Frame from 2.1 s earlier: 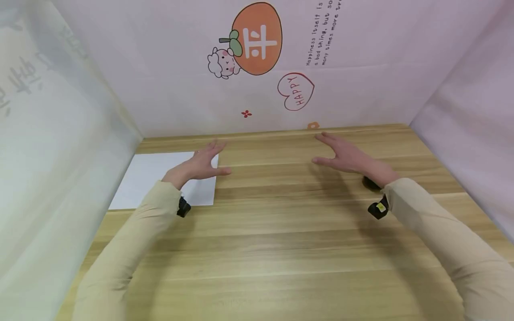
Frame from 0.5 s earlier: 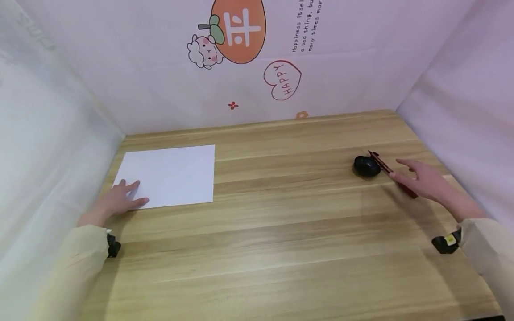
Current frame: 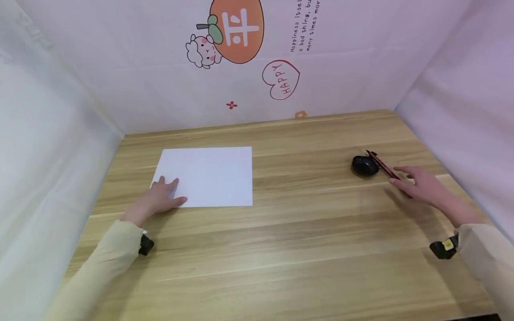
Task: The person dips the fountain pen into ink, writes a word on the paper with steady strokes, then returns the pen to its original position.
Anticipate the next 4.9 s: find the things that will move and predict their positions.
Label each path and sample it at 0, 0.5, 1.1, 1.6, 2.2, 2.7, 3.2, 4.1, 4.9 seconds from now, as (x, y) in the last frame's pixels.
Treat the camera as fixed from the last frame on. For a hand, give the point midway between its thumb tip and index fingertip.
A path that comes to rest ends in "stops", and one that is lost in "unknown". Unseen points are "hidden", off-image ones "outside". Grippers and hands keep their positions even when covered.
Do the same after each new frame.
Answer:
white sheet of paper: (204, 176) (234, 180) (256, 179) (278, 183) (283, 182) stops
dark red fountain pen: (390, 173) (390, 173) (389, 173) (389, 173) (389, 172) (391, 169) (396, 161) (393, 147) (391, 144)
left hand: (186, 189) (213, 191) (238, 193) (262, 199) (257, 185) unknown
right hand: (397, 174) (391, 177) (389, 177) (387, 177) (387, 175) (392, 170) (394, 156) (386, 152) (378, 148)

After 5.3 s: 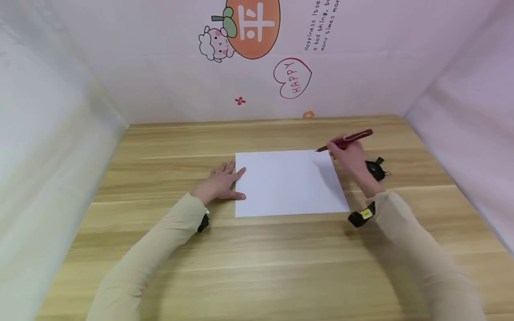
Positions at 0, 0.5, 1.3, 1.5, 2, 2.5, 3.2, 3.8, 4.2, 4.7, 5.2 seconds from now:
dark red fountain pen: (345, 141) (291, 147) (268, 153) (269, 153) (276, 153) (282, 153) (290, 153) (296, 153) (301, 153) (306, 153) (311, 153)
right hand: (334, 143) (284, 149) (261, 155) (262, 155) (269, 155) (274, 155) (283, 155) (289, 155) (293, 155) (298, 155) (302, 155)

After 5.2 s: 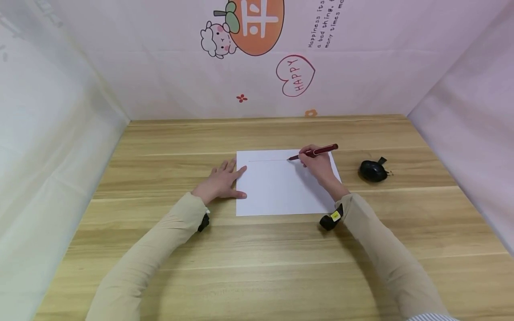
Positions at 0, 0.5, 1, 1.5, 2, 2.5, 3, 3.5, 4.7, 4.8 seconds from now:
dark red fountain pen: (313, 152) (318, 153) (323, 154) (330, 154) (335, 154) (340, 155) (345, 155) (348, 155) (359, 157) (359, 157)
right hand: (304, 154) (309, 154) (315, 154) (320, 154) (326, 154) (331, 154) (335, 154) (339, 154) (349, 155) (347, 154)

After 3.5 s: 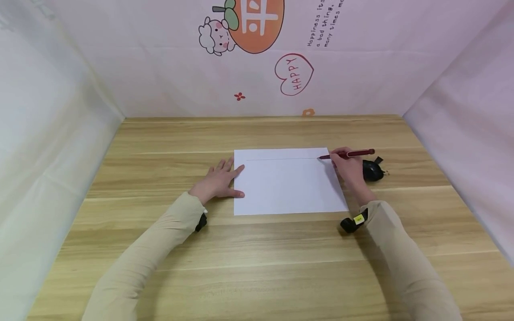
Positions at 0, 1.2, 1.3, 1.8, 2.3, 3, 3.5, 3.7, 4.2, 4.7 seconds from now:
dark red fountain pen: (346, 154) (356, 157) (356, 156) (313, 141) (301, 142) (303, 146) (304, 148) (304, 149) (304, 152) (305, 155)
right hand: (337, 153) (346, 155) (345, 154) (306, 142) (295, 144) (295, 147) (296, 149) (297, 150) (296, 152) (297, 156)

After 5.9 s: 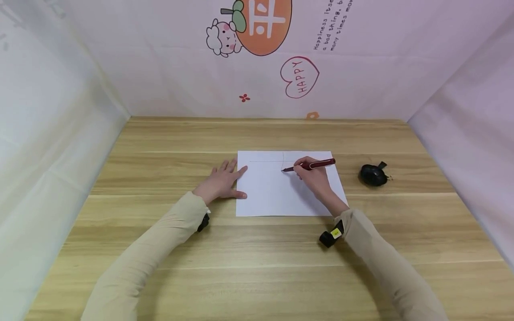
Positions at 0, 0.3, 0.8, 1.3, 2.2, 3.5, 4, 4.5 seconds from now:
dark red fountain pen: (308, 166) (309, 167) (309, 170) (309, 174) (308, 179) (307, 187) (305, 191) (303, 194)
right hand: (299, 166) (299, 167) (300, 170) (299, 173) (297, 180) (295, 188) (294, 192) (293, 196)

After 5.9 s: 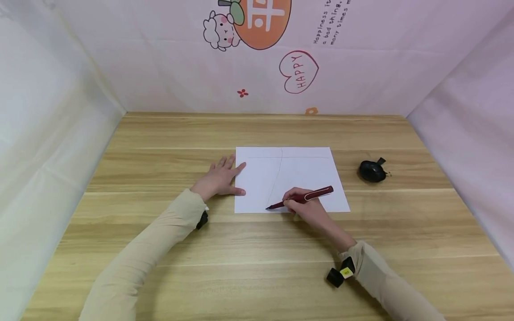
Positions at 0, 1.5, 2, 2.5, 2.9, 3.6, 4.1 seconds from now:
dark red fountain pen: (300, 199) (310, 151) (308, 153) (311, 156) (312, 156) (315, 160) (319, 163)
right hand: (288, 201) (301, 151) (301, 153) (302, 156) (304, 157) (306, 160) (310, 163)

